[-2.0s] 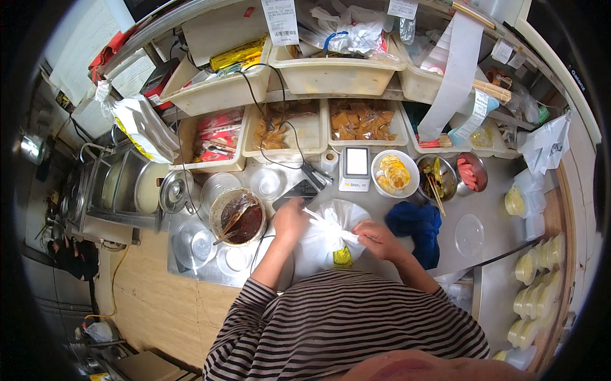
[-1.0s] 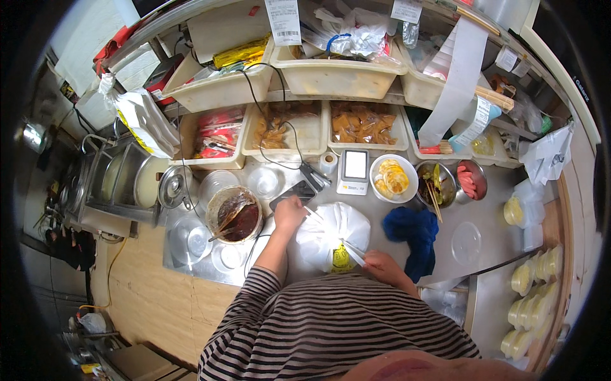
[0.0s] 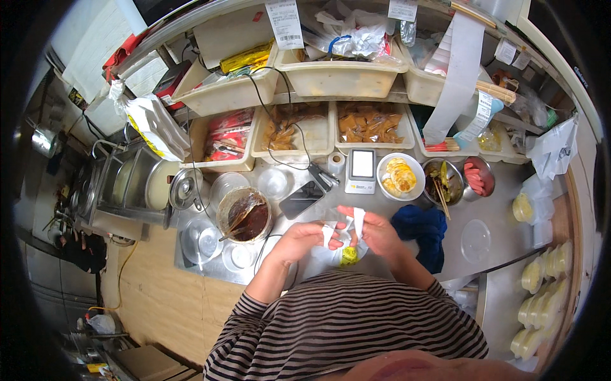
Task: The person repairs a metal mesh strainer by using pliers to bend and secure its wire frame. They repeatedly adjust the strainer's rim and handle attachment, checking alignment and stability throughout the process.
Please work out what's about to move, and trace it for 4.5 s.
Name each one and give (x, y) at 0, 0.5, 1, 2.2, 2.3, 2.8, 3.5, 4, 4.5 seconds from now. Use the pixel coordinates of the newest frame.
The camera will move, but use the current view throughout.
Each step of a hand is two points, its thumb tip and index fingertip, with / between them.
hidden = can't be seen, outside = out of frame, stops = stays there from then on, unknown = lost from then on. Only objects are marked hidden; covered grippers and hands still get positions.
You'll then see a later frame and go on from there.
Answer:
white takeout bag with yellow logo: (338, 248) (340, 249) (335, 240) (341, 233) stops
printed order receipt: (285, 25) (285, 25) (285, 25) (288, 25) (288, 24) (321, 69) (351, 180) (460, 85) (471, 95)
left hand: (326, 237)/(336, 234) (344, 245)/(350, 240) (318, 217)/(318, 211) (286, 254)/(286, 249) (286, 256)/(286, 251) (291, 250)/(292, 248) (300, 246)/(301, 244) (314, 200)/(314, 196) (446, 17)/(446, 1)
right hand: (355, 229)/(344, 210) (345, 236)/(336, 209) (350, 235)/(348, 233) (288, 28)/(295, 10) (290, 27)/(295, 12) (324, 72)/(322, 56) (358, 182)/(356, 180) (457, 82)/(457, 76) (462, 96)/(465, 89)

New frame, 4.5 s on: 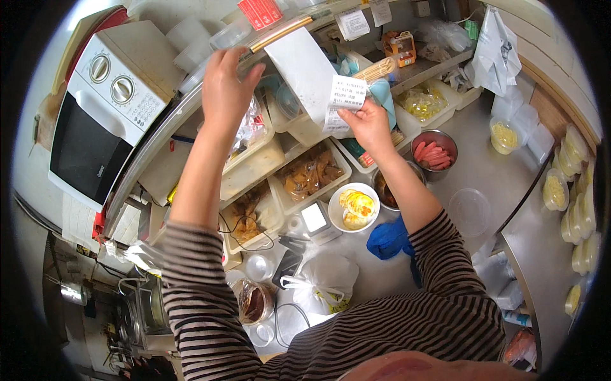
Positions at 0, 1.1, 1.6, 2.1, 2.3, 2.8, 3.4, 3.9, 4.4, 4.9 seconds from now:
printed order receipt: (345, 103) (341, 192) (316, 230) (315, 250) (345, 295) (345, 304) (334, 306) (310, 311) (298, 306) hidden
red sticker: hidden (327, 143) (299, 180) (308, 207) (312, 232) (320, 277) (320, 288) (313, 289) (310, 293) hidden
left hand: (258, 66)/(246, 52) (313, 141)/(316, 133) (297, 195)/(304, 186) (268, 223)/(269, 211) (274, 274)/(272, 272) (316, 294)/(318, 288) (311, 296)/(312, 292) (307, 287)/(307, 284) (289, 291)/(290, 287) (312, 306)/(308, 293)
right hand: (339, 111)/(338, 100) (343, 198)/(326, 166) (326, 230)/(308, 194) (325, 219)/(321, 223) (335, 255)/(327, 258) (330, 279)/(328, 287) (324, 286)/(323, 291) (311, 295)/(314, 300) (333, 304)/(342, 296) (309, 300)/(305, 290)

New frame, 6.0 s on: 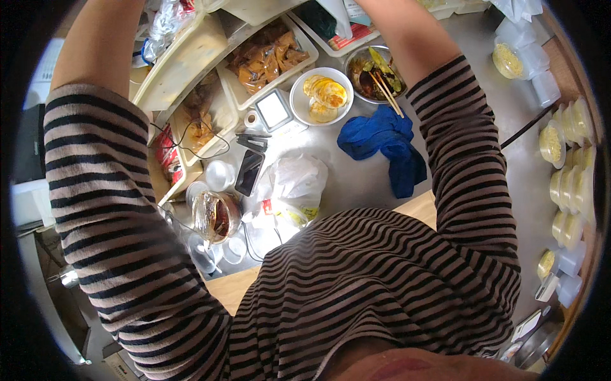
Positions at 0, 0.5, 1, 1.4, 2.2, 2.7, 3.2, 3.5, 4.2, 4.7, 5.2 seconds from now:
white takeout bag with yellow logo: (296, 189) (296, 189) (296, 189) (296, 189) (296, 189) (296, 189) (296, 189) (296, 189) (298, 239) (322, 274) (408, 334)
printed order receipt: (265, 219) (265, 219) (265, 219) (265, 219) (265, 219) (265, 219) (265, 219) (265, 219) (279, 245) (287, 260) (390, 331)
red sticker: (267, 206) (267, 206) (267, 206) (267, 206) (267, 206) (267, 206) hidden hidden hidden (303, 252) (401, 327)
long white backing paper strip: hidden (251, 160) (299, 208) (284, 211) (283, 219) (274, 221) (323, 187) (455, 194) (406, 261) (394, 304) (394, 356)
clear round plastic lid: (460, 123) (460, 123) (460, 122) (452, 141) (334, 100) (318, 102) stops
right hand: outside (253, 77)/(246, 78) (438, 148)/(451, 132) (447, 184)/(454, 166) (359, 107)/(357, 107) (344, 114)/(353, 114) (379, 181)/(374, 184) (475, 196)/(475, 185) (409, 277)/(405, 277) (387, 318)/(392, 315) (394, 355)/(394, 357)

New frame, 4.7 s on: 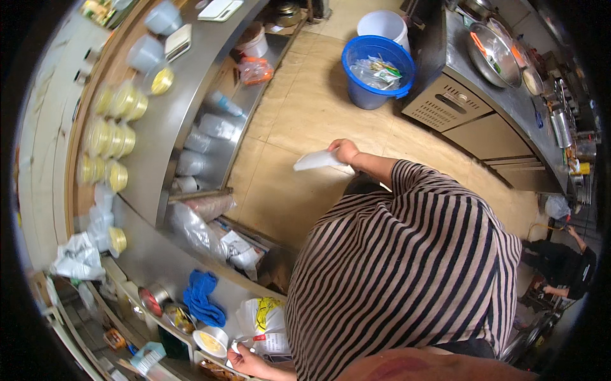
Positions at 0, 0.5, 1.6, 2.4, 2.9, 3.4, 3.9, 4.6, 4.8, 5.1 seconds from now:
white takeout bag with yellow logo: (262, 322) (266, 198) (248, 5) outside outside outside outside hidden hidden hidden
printed order receipt: (272, 344) (270, 229) hidden hidden hidden hidden hidden hidden hidden hidden
red sticker: (259, 337) (259, 217) hidden hidden hidden hidden hidden hidden hidden hidden
long white backing paper strip: (320, 160) (394, 70) hidden hidden hidden hidden hidden hidden hidden hidden
left hand: (235, 345)/(237, 345) (232, 227)/(234, 228) outside (170, 202)/(173, 207) (315, 131)/(323, 137) (204, 210)/(212, 238) (239, 130)/(246, 133) (319, 126)/(327, 122) (309, 119)/(318, 113) (301, 124)/(310, 119)
right hand: (336, 155)/(330, 153) (392, 74)/(395, 69) (236, 4)/(233, 2) outside outside unknown

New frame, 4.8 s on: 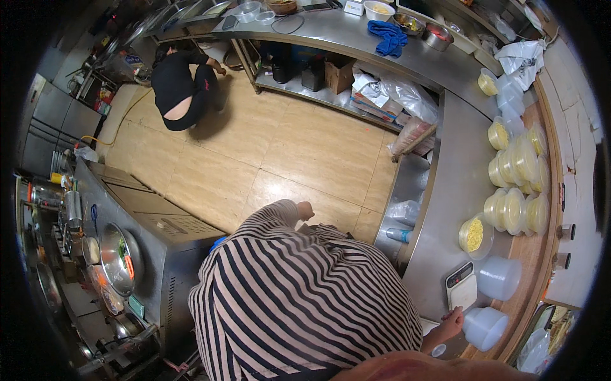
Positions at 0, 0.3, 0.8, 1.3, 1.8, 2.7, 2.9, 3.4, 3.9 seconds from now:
left hand: (313, 214)/(305, 220) (321, 207)/(312, 213) (317, 217)/(309, 222) (306, 219)/(300, 225) (311, 219)/(303, 226) (304, 223)/(301, 227) (304, 223)/(300, 228) (302, 223)/(293, 225) (330, 179)/(322, 176)
right hand: (460, 309)/(453, 312) (461, 305)/(453, 309) (465, 296)/(459, 299) (465, 282)/(458, 290) (461, 285)/(456, 290) (456, 280)/(449, 284) (455, 280)/(448, 286) (445, 285)/(437, 292) (383, 313)/(378, 312)

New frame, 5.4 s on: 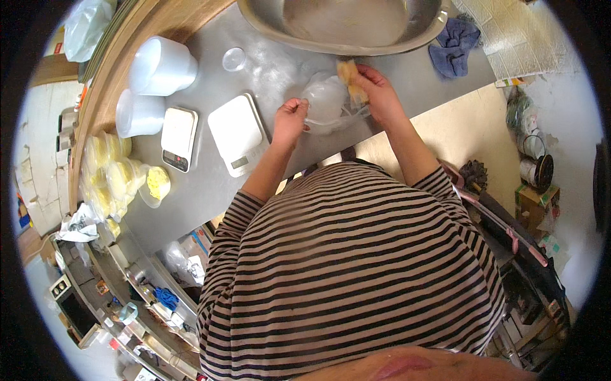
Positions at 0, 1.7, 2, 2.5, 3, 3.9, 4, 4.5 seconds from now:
small clear plastic bag: (327, 102) (306, 104) (300, 109) (297, 120) (284, 120) (281, 129) (281, 129) (280, 141)
left hand: (307, 100)/(310, 105) (291, 120)/(297, 126) (290, 123)/(297, 130) (285, 122)/(292, 127) (274, 127)/(278, 127) (258, 135)/(253, 132) (256, 131)/(251, 128) (261, 121)/(260, 124)
right hand: (351, 79)/(345, 72) (318, 123)/(312, 112) (326, 111)/(327, 107) (325, 101)/(321, 96) (313, 111)/(312, 107) (263, 132)/(260, 129) (264, 129)/(263, 129) (286, 147)/(294, 141)

